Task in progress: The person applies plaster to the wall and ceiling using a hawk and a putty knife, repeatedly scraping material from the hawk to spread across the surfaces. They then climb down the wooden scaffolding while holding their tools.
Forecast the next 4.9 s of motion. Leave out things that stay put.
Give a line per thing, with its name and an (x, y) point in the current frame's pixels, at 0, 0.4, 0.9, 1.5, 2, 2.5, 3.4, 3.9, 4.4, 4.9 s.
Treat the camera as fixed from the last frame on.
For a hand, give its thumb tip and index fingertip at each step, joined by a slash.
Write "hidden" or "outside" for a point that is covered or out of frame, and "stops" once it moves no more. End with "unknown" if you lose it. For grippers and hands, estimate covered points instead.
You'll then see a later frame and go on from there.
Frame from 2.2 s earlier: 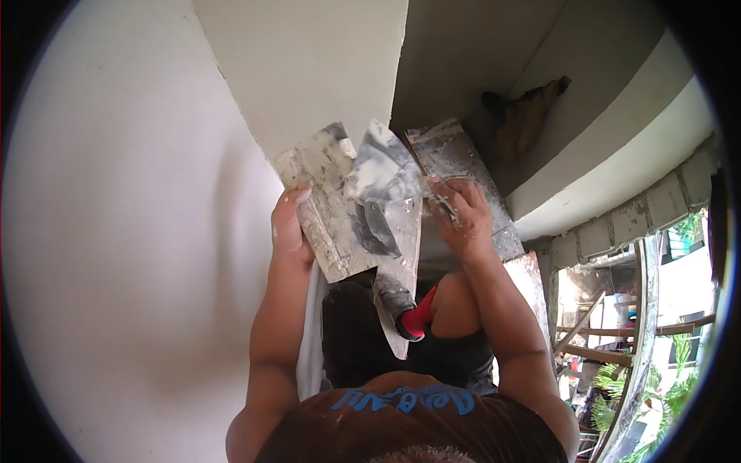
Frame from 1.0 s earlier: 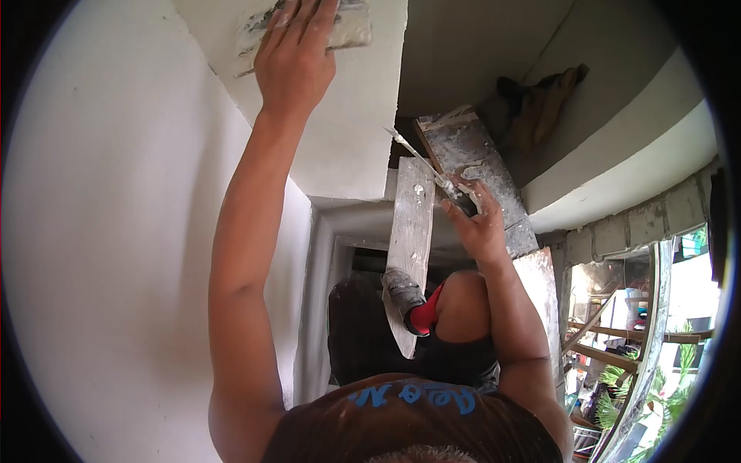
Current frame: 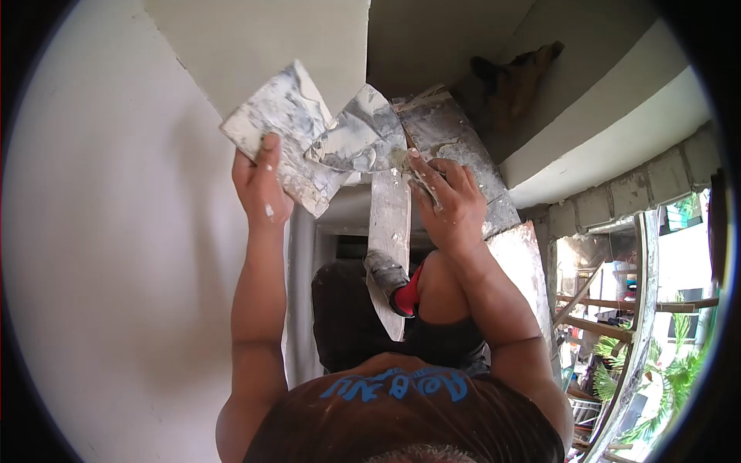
rectangular plastering blade: (286, 137) (322, 197) (315, 239) (325, 255) (240, 1) (305, 84) (280, 183) (259, 183) (258, 203) (278, 218)
wide putty knife: (373, 142) (384, 85) (384, 39) outside (414, 153) (459, 164) (395, 132) (366, 184) (343, 78) (345, 54)
left hand: (268, 137)/(266, 116) (315, 190)/(310, 173) (301, 236)/(294, 223) (310, 249)/(309, 237) (264, 5)/outside (326, 96)/(337, 71) (256, 190)/(267, 159) (253, 200)/(248, 173) (260, 219)/(253, 199) (278, 234)/(272, 213)
right hand: (418, 185)/(414, 158) (413, 136)/(426, 116) (417, 64)/(433, 50) outside (451, 165)/(466, 146) (481, 190)/(495, 180) (430, 169)/(430, 141) (429, 203)/(410, 179) (392, 109)/(395, 89) (385, 72)/(401, 57)

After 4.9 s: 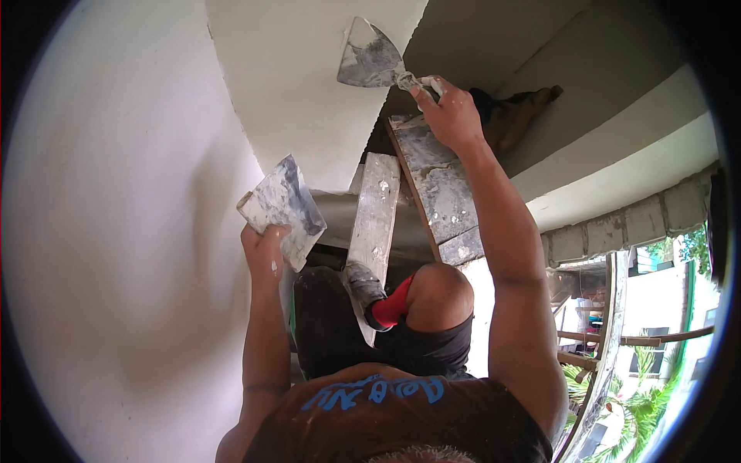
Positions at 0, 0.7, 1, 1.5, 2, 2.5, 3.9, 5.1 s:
rectangular plastering blade: (284, 212) (294, 216) (292, 240) (299, 250) (300, 250) (266, 254) (209, 279) (245, 112)
wide putty knife: (382, 65) (365, 194) (361, 74) (426, 46) (353, 238) (311, 234) (301, 142) (375, 218)
left hand: (281, 228)/(278, 206) (275, 222)/(288, 192) (270, 248)/(282, 217) (281, 258)/(292, 227) (279, 250)/(299, 229) (253, 268)/(257, 242) (205, 298)/(191, 277) (263, 119)/(250, 109)
right hand: (417, 91)/(432, 80) (407, 187)/(408, 186) (393, 81)/(410, 70) (469, 64)/(489, 53) (394, 228)/(398, 227) (362, 225)/(359, 205) (335, 162)/(350, 152) (418, 230)/(418, 215)

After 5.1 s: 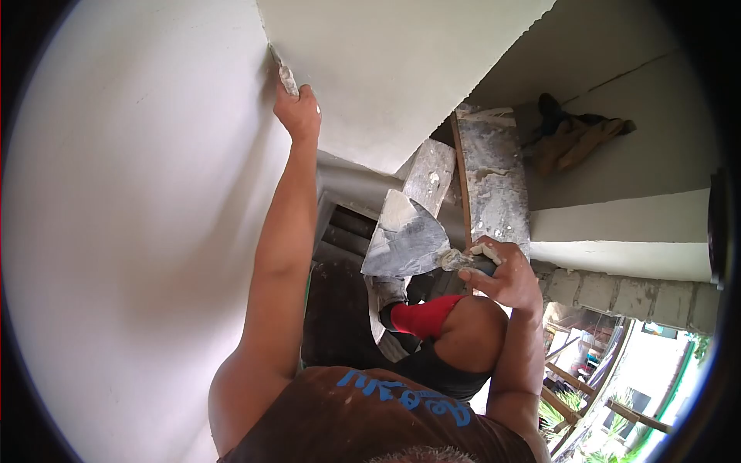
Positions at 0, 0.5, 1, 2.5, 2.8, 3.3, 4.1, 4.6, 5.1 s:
rectangular plastering blade: (284, 72) (276, 110) (356, 121) (288, 118) (299, 121) (354, 139) (333, 138) (341, 168) (368, 245)
wide putty knife: (419, 244) (420, 233) (415, 231) (424, 232) (430, 239) (430, 235) (453, 242) (421, 208) (397, 172)
left hand: (305, 84)/(290, 68) (297, 125)/(291, 114) (360, 138)/(345, 108) (302, 132)/(287, 115) (309, 131)/(295, 114) (360, 148)/(342, 127) (344, 156)/(332, 133) (329, 170)/(332, 154) (342, 240)/(342, 201)
right hand: (466, 275)/(470, 254) (464, 262)/(470, 245) (460, 265)/(464, 248) (460, 264)/(470, 247) (465, 269)/(473, 255) (458, 261)/(467, 245) (475, 266)/(488, 250) (460, 242)/(468, 231) (442, 229)/(439, 237)

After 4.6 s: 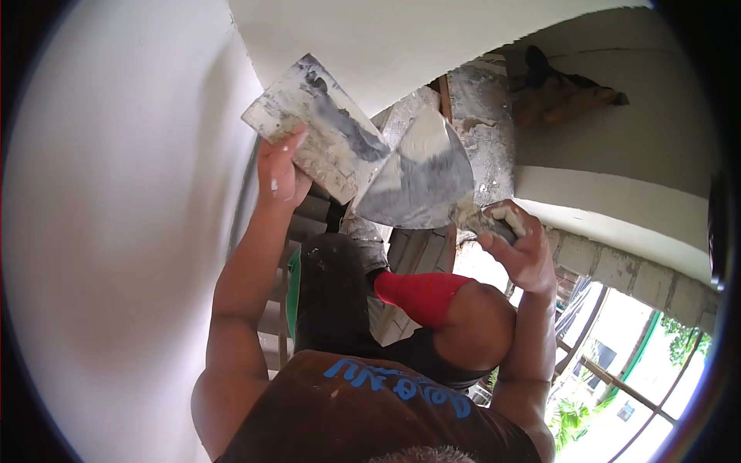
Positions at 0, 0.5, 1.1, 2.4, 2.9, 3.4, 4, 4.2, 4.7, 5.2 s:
rectangular plastering blade: (316, 127) (369, 247) (244, 291) (261, 187) (253, 70) (349, 101) (394, 100) (438, 174) (297, 152) hidden
wide putty knife: (431, 185) (426, 157) (438, 179) (462, 186) (466, 217) (480, 191) (490, 203) (538, 186) (580, 155) (573, 142)
left hand: (301, 132)/(303, 108) (334, 246)/(327, 186) (177, 306)/(185, 239) (240, 205)/(245, 159) (267, 79)/(244, 60) (352, 122)/(342, 89) (400, 119)/(388, 79) (433, 190)/(445, 155) (303, 167)/(286, 143) unknown
right hand: (482, 236)/(488, 219) (487, 246)/(473, 245) (487, 229)/(503, 211) (497, 226)/(501, 191) (489, 248)/(496, 218) (502, 235)/(509, 201) (520, 257)/(532, 215) (541, 258)/(558, 218) (539, 226)/(530, 232) (536, 221)/(527, 218)

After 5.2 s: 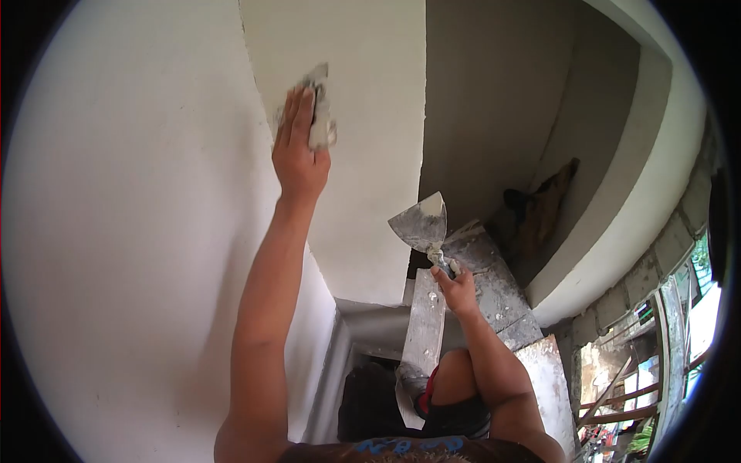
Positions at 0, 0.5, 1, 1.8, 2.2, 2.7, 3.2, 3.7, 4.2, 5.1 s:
rectangular plastering blade: (308, 109) (344, 119) (293, 54) (314, 230) (273, 157) (343, 48) (343, 125) (344, 111) (368, 38) (345, 87)
wide putty knife: (426, 231) (438, 229) (438, 228) (413, 152) (419, 198) (404, 240) (420, 228) stops
left hand: (317, 122)/(309, 89) (364, 129)/(375, 109) (303, 81)/(294, 50) (288, 212)/(296, 197) (233, 160)/(238, 129) (352, 49)/(371, 27) (348, 134)/(372, 108) (354, 117)/(371, 97) (377, 43)/(403, 18) (356, 93)/(377, 72)
right hand: (434, 269)/(439, 274) (443, 264)/(448, 270) (443, 268)/(446, 272) (443, 216)/(439, 198) (441, 232)/(435, 244) (425, 267)/(429, 275) (433, 263)/(438, 270) (437, 262)/(442, 268) stops

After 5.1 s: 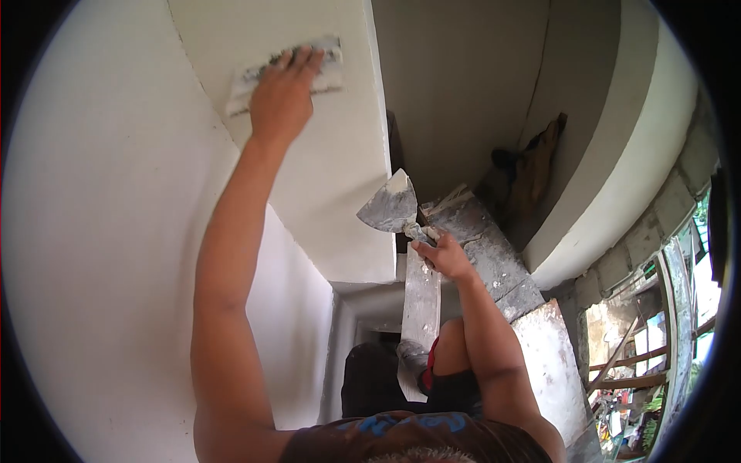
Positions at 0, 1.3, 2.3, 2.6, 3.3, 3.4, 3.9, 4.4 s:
rectangular plastering blade: (286, 75) (215, 37) (308, 240) (324, 262) (299, 324) (302, 321) (317, 299) (308, 274)
wide putty knife: (396, 211) (392, 214) (365, 230) (378, 225) (538, 301) (544, 332) (528, 371) (532, 374)
left hand: (299, 80)/(318, 52) outside (284, 236)/(289, 218) (306, 254)/(307, 242) (278, 315)/(277, 309) (281, 311)/(280, 304) (306, 283)/(302, 281) (301, 252)/(292, 250)
right hand: (414, 246)/(420, 244) (413, 246)/(420, 240) (401, 263)/(396, 240) (397, 257)/(397, 232) (534, 316)/(540, 322) (539, 335)/(547, 338) (518, 379)/(514, 388) (524, 382)/(518, 385)

